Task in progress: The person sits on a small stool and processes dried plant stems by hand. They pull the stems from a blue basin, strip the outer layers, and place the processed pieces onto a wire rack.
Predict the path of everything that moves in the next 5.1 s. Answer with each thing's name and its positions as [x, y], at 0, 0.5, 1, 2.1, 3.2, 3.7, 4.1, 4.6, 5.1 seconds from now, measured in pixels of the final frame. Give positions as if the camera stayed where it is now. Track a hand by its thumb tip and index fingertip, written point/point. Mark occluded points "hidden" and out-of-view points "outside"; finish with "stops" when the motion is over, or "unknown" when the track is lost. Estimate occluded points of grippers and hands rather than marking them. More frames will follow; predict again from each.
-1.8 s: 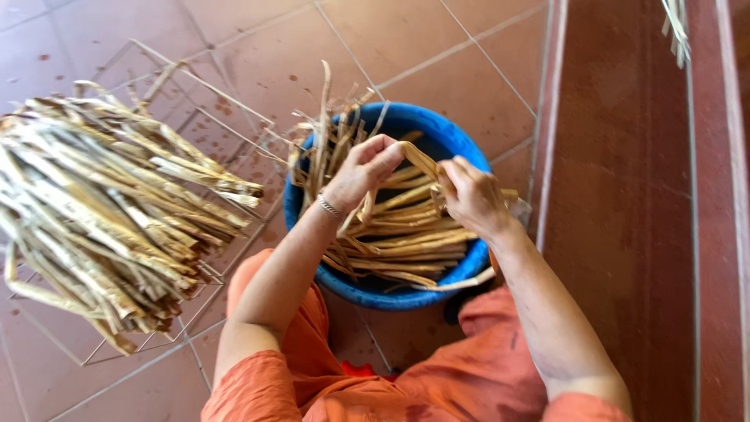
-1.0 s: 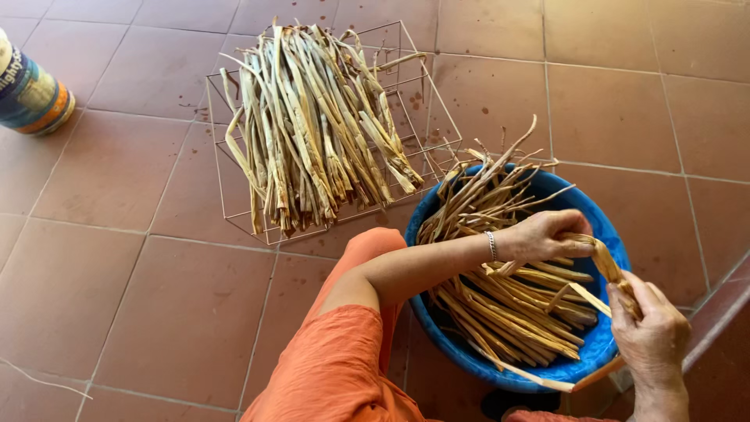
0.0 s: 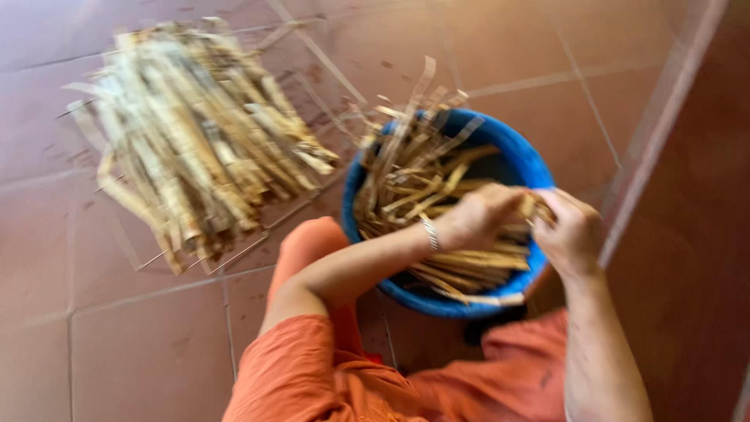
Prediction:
bunch of dried plant stems: [538, 211] [521, 211] [543, 194] [617, 224] [544, 209] [558, 211] [556, 210] [543, 221] [591, 206]
left hand: [516, 236]/[525, 194] [508, 200]/[508, 195] [507, 190]/[515, 182] [469, 192]/[480, 182] [507, 176]/[506, 170] [532, 203]/[528, 206] [539, 217]/[545, 193] [531, 208]/[527, 201] [482, 161]/[490, 137]
right hand: [543, 204]/[535, 192] [527, 206]/[527, 202] [543, 186]/[541, 173] [622, 202]/[634, 184] [538, 209]/[545, 196] [551, 206]/[555, 200] [552, 206]/[554, 197] [539, 214]/[540, 202] [561, 181]/[576, 177]

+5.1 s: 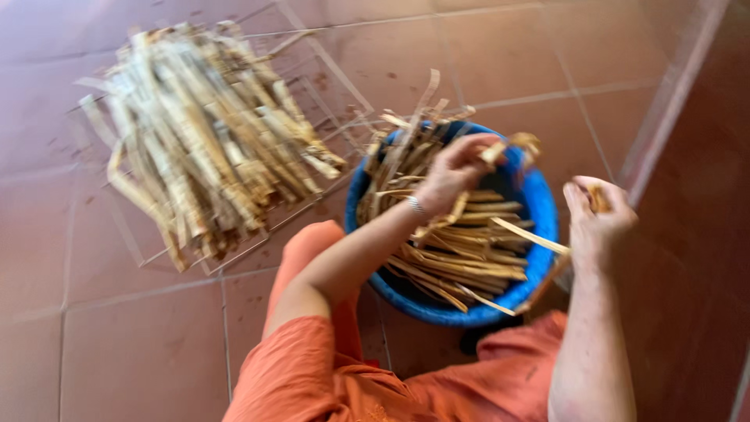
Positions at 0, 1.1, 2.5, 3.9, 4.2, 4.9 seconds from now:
bunch of dried plant stems: [592, 211] [639, 244] [493, 196] [554, 197] [602, 210] [556, 179]
left hand: [488, 165]/[497, 142] [432, 247]/[432, 244] [444, 195]/[447, 191] [530, 219]/[514, 221] [507, 254]/[497, 254] [451, 189]/[459, 182]
right hand: [563, 186]/[578, 183] outside [499, 185]/[491, 188] [619, 153]/[604, 160] [698, 180]/[684, 198] [591, 145]/[583, 148]

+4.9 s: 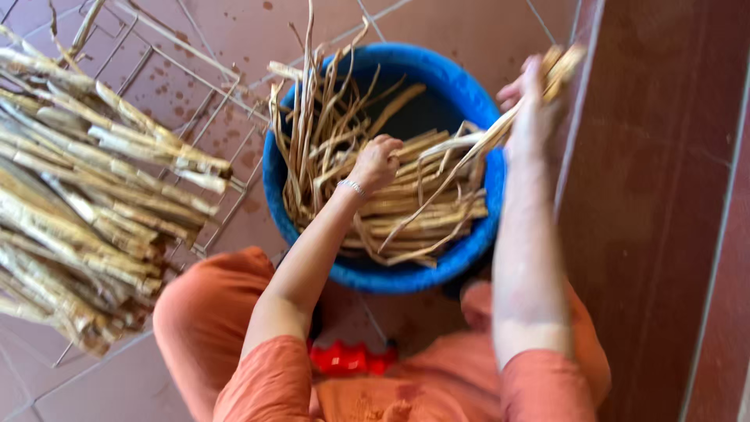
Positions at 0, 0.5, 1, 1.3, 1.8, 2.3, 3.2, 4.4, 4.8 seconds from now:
bunch of dried plant stems: [504, 123] [445, 156] [444, 109] [526, 122] [552, 147] [491, 160] [481, 168] [476, 170] [507, 173]
left hand: [391, 159]/[399, 146] [406, 121]/[402, 121] [428, 113]/[430, 103] [461, 128]/[469, 109] [414, 119]/[415, 111] [405, 122]/[408, 120] [422, 145]/[418, 149] [451, 169]/[453, 152] [420, 120]/[429, 117]
right hand: [536, 66]/[527, 71] [429, 140]/[432, 141] [440, 81]/[436, 83] [567, 48]/[557, 36] [532, 122]/[557, 76] [482, 151]/[483, 143] [465, 157]/[471, 156] [464, 166]/[466, 156] [486, 131]/[490, 101]

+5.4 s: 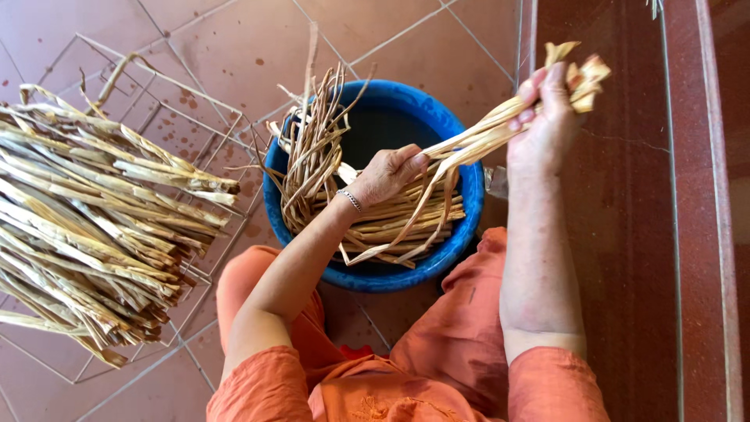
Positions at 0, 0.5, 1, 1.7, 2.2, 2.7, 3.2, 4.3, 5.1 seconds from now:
bunch of dried plant stems: [486, 135] [543, 129] [521, 135] [459, 134] [492, 117] [455, 131] [449, 129] [470, 130] [449, 132]
left hand: [425, 159]/[422, 167] [348, 194]/[345, 188] [350, 170]/[352, 172] [414, 123]/[406, 121] [399, 118]/[396, 109] [374, 98]/[377, 85] [398, 120]/[400, 121] [405, 116]/[401, 102] [426, 136]/[428, 121]
right hand: [561, 65]/[541, 80] [715, 68]/[683, 86] [600, 68]/[577, 85] [444, 94]/[448, 89] [478, 76]/[491, 49] [430, 131]/[428, 118] [428, 119]/[438, 132] [451, 120]/[444, 117] [435, 125]/[438, 120]

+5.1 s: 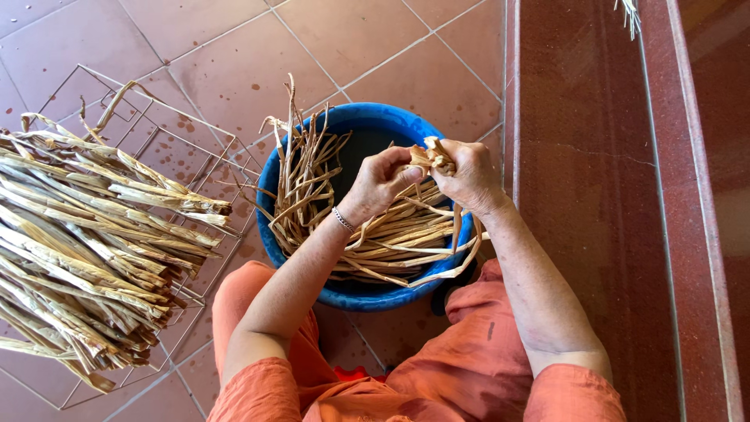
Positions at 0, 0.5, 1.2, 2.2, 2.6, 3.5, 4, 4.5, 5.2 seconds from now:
bunch of dried plant stems: [443, 166] [431, 166] [507, 155] [452, 168] [457, 167] [446, 165] [463, 162] [462, 165] [440, 167]
left hand: [421, 171]/[422, 155] [409, 150]/[409, 152] [390, 162]/[393, 155] [387, 151]/[384, 147] [396, 151]/[395, 152] [421, 172]/[422, 161] [392, 139]/[395, 141] [408, 179]/[415, 173] [425, 139]/[426, 136]
right hand: [429, 160]/[432, 155] [412, 149]/[421, 154] [515, 96]/[533, 87] [428, 167]/[425, 160] [433, 168]/[428, 156] [429, 164]/[433, 154] [440, 136]/[439, 137] [473, 107]/[454, 113] [422, 131]/[417, 129]

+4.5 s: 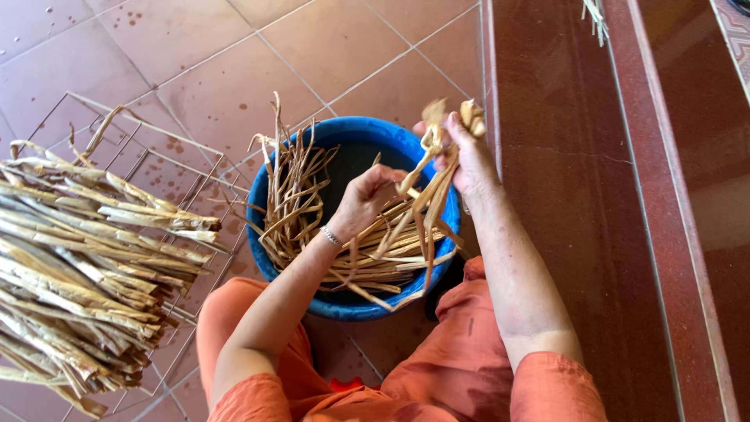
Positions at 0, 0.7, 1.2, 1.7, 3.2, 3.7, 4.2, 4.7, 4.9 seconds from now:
bunch of dried plant stems: [445, 170] [424, 173] [435, 172] [500, 190] [399, 190] [408, 160] [393, 184] [404, 169] [408, 181]
left hand: [394, 186]/[400, 180] [408, 147]/[409, 144] [431, 181]/[434, 202] [445, 257]/[442, 272] [360, 182]/[365, 184] [361, 179]/[365, 176] [338, 168]/[336, 160] [363, 176]/[368, 189] [349, 162]/[343, 155]
right hand: [453, 114]/[435, 120] [405, 139]/[400, 137] [439, 129]/[441, 130] [566, 122]/[562, 120] [391, 166]/[390, 170] [390, 134]/[389, 130] [379, 192]/[376, 176] [390, 160]/[391, 150] [386, 172]/[385, 171]

